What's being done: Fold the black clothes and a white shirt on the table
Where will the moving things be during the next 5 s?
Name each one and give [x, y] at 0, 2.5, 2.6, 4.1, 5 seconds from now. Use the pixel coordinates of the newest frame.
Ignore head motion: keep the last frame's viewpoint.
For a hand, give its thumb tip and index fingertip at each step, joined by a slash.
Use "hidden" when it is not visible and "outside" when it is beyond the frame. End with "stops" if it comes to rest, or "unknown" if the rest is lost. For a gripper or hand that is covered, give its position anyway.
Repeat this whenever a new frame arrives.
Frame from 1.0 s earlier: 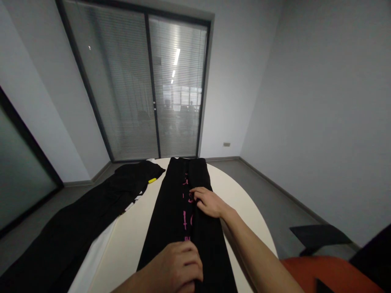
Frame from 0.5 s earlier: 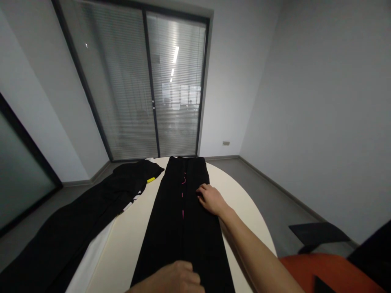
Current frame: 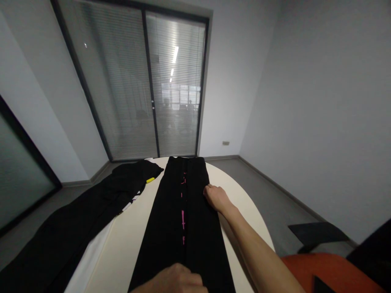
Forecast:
left hand: outside outside [182, 285]/[186, 289] outside [198, 283]/[211, 268]
right hand: [205, 192]/[206, 194] [190, 211]/[190, 193] [189, 211]/[190, 193] [187, 209]/[176, 205] [181, 176]/[182, 175]

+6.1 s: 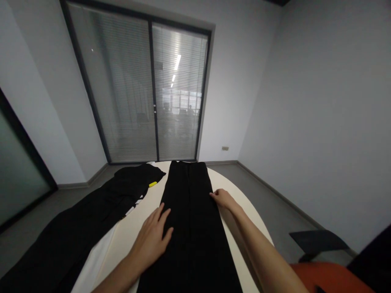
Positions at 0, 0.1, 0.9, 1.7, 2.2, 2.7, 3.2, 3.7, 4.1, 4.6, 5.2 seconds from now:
black T-shirt with pink print: [189, 223] [189, 223] [190, 223] [190, 222] [191, 220] [191, 216] [191, 209] [190, 206] [190, 206] [189, 205] [189, 221]
left hand: [170, 228]/[171, 211] [164, 220]/[165, 209] [168, 223]/[172, 214] outside [194, 251]/[189, 249] unknown
right hand: [212, 193]/[215, 198] [211, 192]/[213, 195] [197, 282]/[185, 270] [198, 249]/[189, 241] [205, 244]/[187, 237] [194, 234]/[190, 227] [197, 209]/[194, 207] [199, 205]/[199, 194] [205, 211]/[203, 195] [210, 204]/[215, 196] [221, 241]/[208, 213]

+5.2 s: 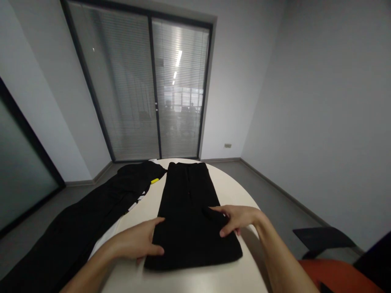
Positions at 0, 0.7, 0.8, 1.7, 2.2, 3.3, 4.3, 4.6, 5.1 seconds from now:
black T-shirt with pink print: [189, 216] [190, 223] [190, 224] [190, 215] [189, 206] [189, 217] [189, 222] [189, 226] [190, 226]
left hand: [160, 251]/[163, 220] [167, 218]/[166, 214] [167, 219]/[167, 216] [169, 193]/[172, 190] [166, 189]/[163, 182] [160, 223]/[161, 202] [164, 207]/[159, 201] [165, 215]/[158, 207] [166, 205]/[166, 198]
right hand: [221, 236]/[209, 209] [209, 216]/[210, 210] [211, 219]/[209, 211] [209, 193]/[209, 190] [207, 187]/[210, 180] [214, 212]/[217, 201] [213, 209]/[219, 201] [216, 219]/[221, 208] [208, 202]/[215, 199]

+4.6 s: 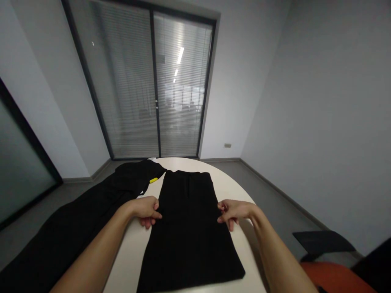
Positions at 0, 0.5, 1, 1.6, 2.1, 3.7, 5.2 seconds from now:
black T-shirt with pink print: [189, 230] [189, 229] [188, 229] [188, 223] [189, 225] [186, 202] [186, 207]
left hand: [164, 217]/[157, 209] [165, 207]/[165, 199] [166, 206]/[165, 201] [165, 198]/[161, 190] [166, 212]/[159, 206] [170, 169]/[167, 165] [155, 231]/[154, 199]
right hand: [217, 222]/[221, 211] [209, 205]/[215, 202] [210, 202]/[214, 199] [210, 200]/[212, 188] [214, 217]/[209, 193] [206, 168]/[208, 165] [223, 236]/[215, 195]

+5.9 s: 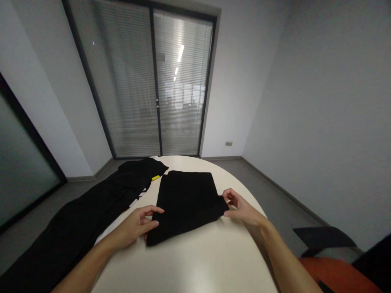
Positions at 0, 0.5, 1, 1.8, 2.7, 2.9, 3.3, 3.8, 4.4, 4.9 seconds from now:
black T-shirt with pink print: [186, 203] [188, 204] [189, 206] [188, 208] [189, 225] [189, 226] [190, 228] [190, 229] [191, 226] [190, 222]
left hand: [161, 222]/[163, 213] [161, 221]/[161, 214] [157, 222]/[157, 220] [157, 221]/[157, 218] [143, 277]/[150, 266] [156, 248]/[163, 243] [160, 245]/[161, 234] [161, 199]/[161, 192] [164, 187]/[167, 185] [162, 185]/[164, 180]
right hand: [224, 215]/[223, 199] [228, 230]/[214, 195] [233, 231]/[215, 201] [234, 225]/[217, 196] [230, 234]/[217, 230] [227, 225]/[216, 223] [235, 245]/[225, 234] [217, 194]/[217, 195] [207, 181]/[209, 185] [204, 178]/[205, 175]

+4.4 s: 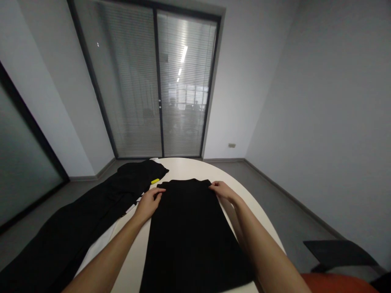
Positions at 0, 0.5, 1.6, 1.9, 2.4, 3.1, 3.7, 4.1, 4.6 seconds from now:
black T-shirt with pink print: [191, 237] [190, 232] [188, 225] [186, 215] [189, 224] [190, 233] [189, 209] stops
left hand: [162, 192]/[165, 190] [160, 191]/[162, 185] [161, 184]/[160, 178] [164, 181]/[163, 177] [159, 209]/[157, 204] [164, 206]/[155, 209] [165, 190]/[160, 189] [166, 192]/[163, 186] [166, 197]/[161, 190]
right hand: [208, 187]/[211, 191] [206, 183]/[206, 179] [210, 177]/[212, 174] [208, 174]/[209, 169] [225, 199]/[220, 194] [211, 201]/[214, 201] [210, 188]/[212, 186] [210, 193]/[214, 187] [212, 193]/[214, 185]

